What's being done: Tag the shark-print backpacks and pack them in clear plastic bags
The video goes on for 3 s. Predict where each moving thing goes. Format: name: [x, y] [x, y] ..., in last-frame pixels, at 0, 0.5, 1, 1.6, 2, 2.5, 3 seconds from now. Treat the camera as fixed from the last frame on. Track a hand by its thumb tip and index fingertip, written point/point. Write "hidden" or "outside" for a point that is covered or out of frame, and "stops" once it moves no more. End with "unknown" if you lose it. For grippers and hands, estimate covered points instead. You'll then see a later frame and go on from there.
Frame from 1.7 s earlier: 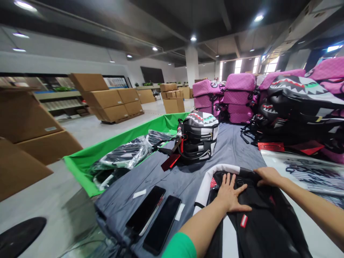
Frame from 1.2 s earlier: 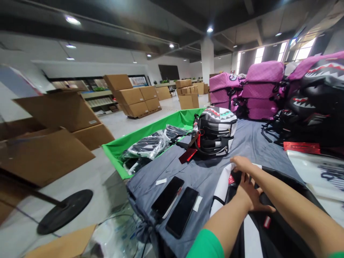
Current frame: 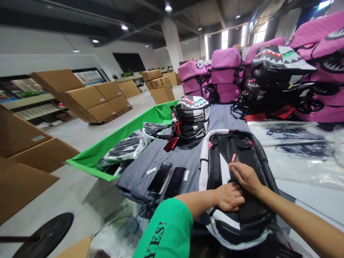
clear plastic bag: hidden hidden hidden [303, 157] [298, 159] [285, 162] [275, 175]
left hand: [242, 205]/[238, 200] [235, 180]/[234, 164] [242, 217]/[235, 183] unknown
right hand: [233, 173]/[227, 172] [234, 216]/[229, 217] [239, 173]/[235, 161] [277, 164]/[280, 169] unknown

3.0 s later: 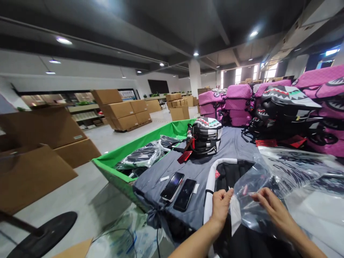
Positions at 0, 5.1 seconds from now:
clear plastic bag: [279, 190] [247, 193]
left hand: [235, 189]/[228, 202] [224, 225]/[234, 239]
right hand: [252, 197]/[255, 204] [314, 257]/outside

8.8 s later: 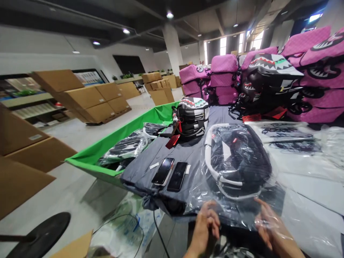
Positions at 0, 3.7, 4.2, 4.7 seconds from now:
clear plastic bag: [236, 176] [240, 172] [241, 174] [240, 169]
left hand: [203, 209]/[215, 212] [193, 191]/[194, 191] [190, 212]/[196, 211] [188, 186]/[192, 190]

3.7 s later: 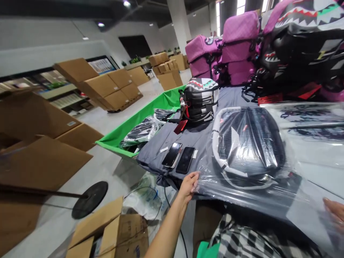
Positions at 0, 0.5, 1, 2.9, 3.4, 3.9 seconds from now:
left hand: [199, 174]/[201, 174] [196, 192]/[203, 191] [194, 170]/[198, 173] [246, 175]/[244, 178] [245, 174]/[243, 177] [246, 173]/[241, 178]

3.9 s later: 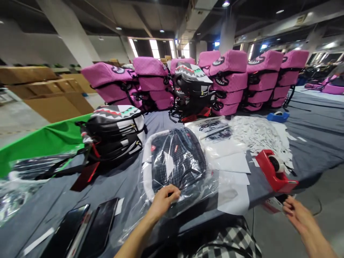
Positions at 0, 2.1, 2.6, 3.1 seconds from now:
clear plastic bag: [176, 174] [183, 169] [184, 170] [182, 168]
left hand: [180, 193]/[178, 200] [159, 201]/[159, 204] [159, 200]/[159, 203] [160, 199]/[160, 202]

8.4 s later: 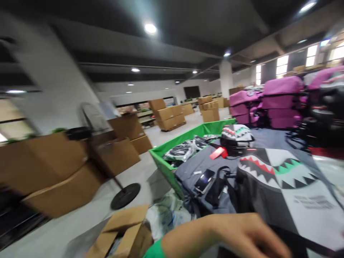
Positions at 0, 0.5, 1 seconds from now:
shark-print backpack: [285, 197] [290, 207] [293, 214]

